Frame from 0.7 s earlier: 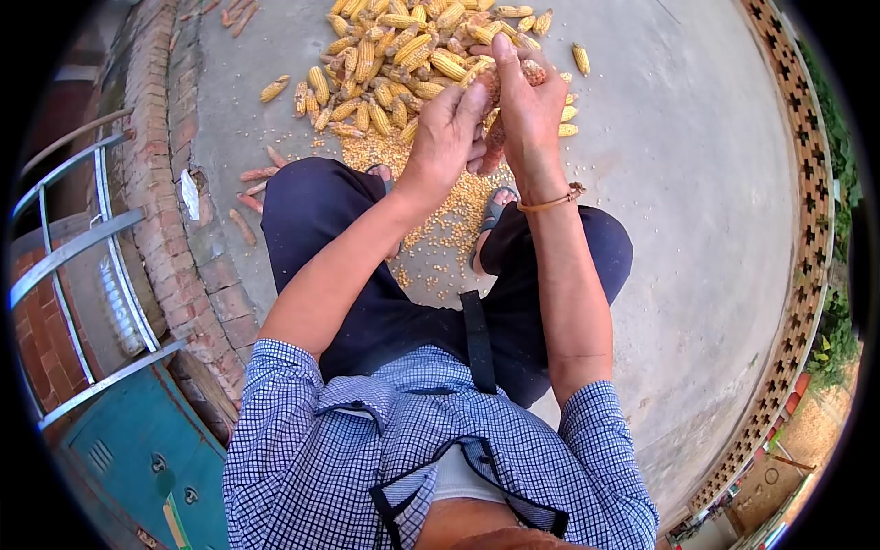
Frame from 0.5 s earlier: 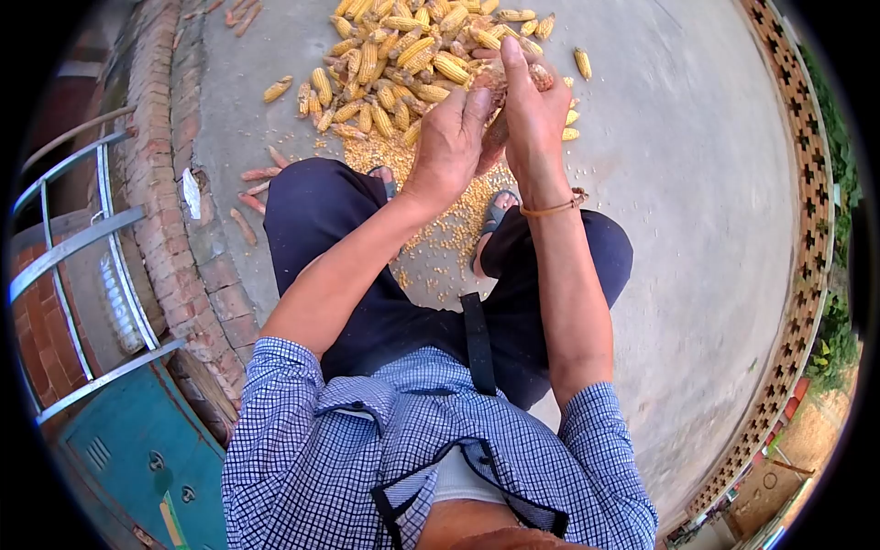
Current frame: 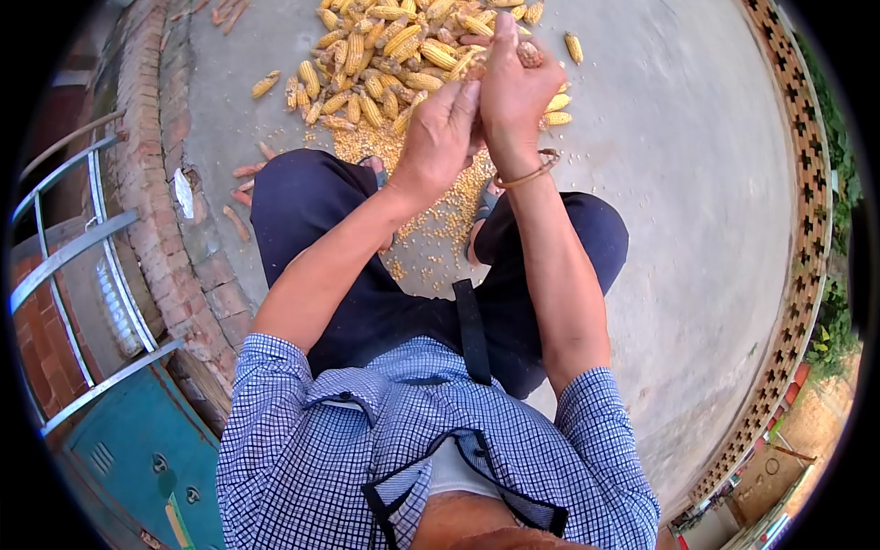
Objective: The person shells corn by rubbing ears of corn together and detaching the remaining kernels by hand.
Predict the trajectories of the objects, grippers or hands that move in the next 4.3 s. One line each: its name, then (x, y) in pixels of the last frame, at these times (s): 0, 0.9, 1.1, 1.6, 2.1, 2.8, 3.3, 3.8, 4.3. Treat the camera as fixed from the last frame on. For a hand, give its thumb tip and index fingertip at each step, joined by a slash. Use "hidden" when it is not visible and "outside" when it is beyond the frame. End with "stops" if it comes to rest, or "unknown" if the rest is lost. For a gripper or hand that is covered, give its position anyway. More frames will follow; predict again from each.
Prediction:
short corn cob with pale stalk: (476, 76) (459, 58) (466, 72) (472, 72) (473, 75) (463, 66) stops
long reddish bare corn cob: (520, 71) (477, 112) (485, 120) (498, 106) (499, 115) (485, 111) (492, 108) (489, 112) (494, 107)
left hand: (474, 80)/(481, 120) (453, 69)/(458, 92) (468, 81)/(458, 103) (479, 81)/(479, 105) (480, 88)/(479, 116) (459, 72)/(468, 96) (469, 73)/(489, 77) (473, 79)/(491, 102) (462, 73)/(479, 101)
right hand: (504, 20)/(486, 42) (488, 22)/(479, 30) (481, 25)/(472, 37) (488, 17)/(481, 33) (508, 10)/(492, 37) (475, 20)/(464, 32) (474, 19)/(471, 37) (484, 13)/(473, 30) (477, 17)/(477, 42)

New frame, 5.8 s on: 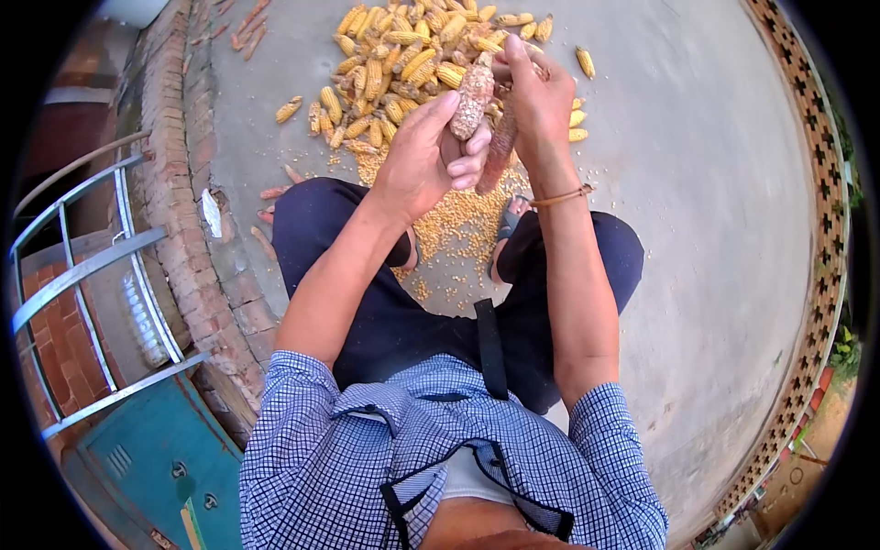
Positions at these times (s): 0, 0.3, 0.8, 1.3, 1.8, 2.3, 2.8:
short corn cob with pale stalk: (473, 98) (451, 90) (442, 84) (451, 92) (434, 93) (431, 96) (451, 179)
long reddish bare corn cob: (503, 137) (498, 136) (499, 130) (506, 132) (496, 137) (504, 140) (516, 122)
left hand: (450, 91)/(486, 109) (427, 84)/(479, 92) (417, 80)/(464, 88) (424, 85)/(463, 98) (409, 78)/(452, 89) (401, 79)/(454, 99) (426, 147)/(451, 169)
right hand: (511, 38)/(496, 57) (504, 40)/(485, 54) (470, 61)/(463, 61) (479, 81)/(469, 68) (460, 83)/(458, 70) (488, 63)/(478, 56) (512, 66)/(525, 45)

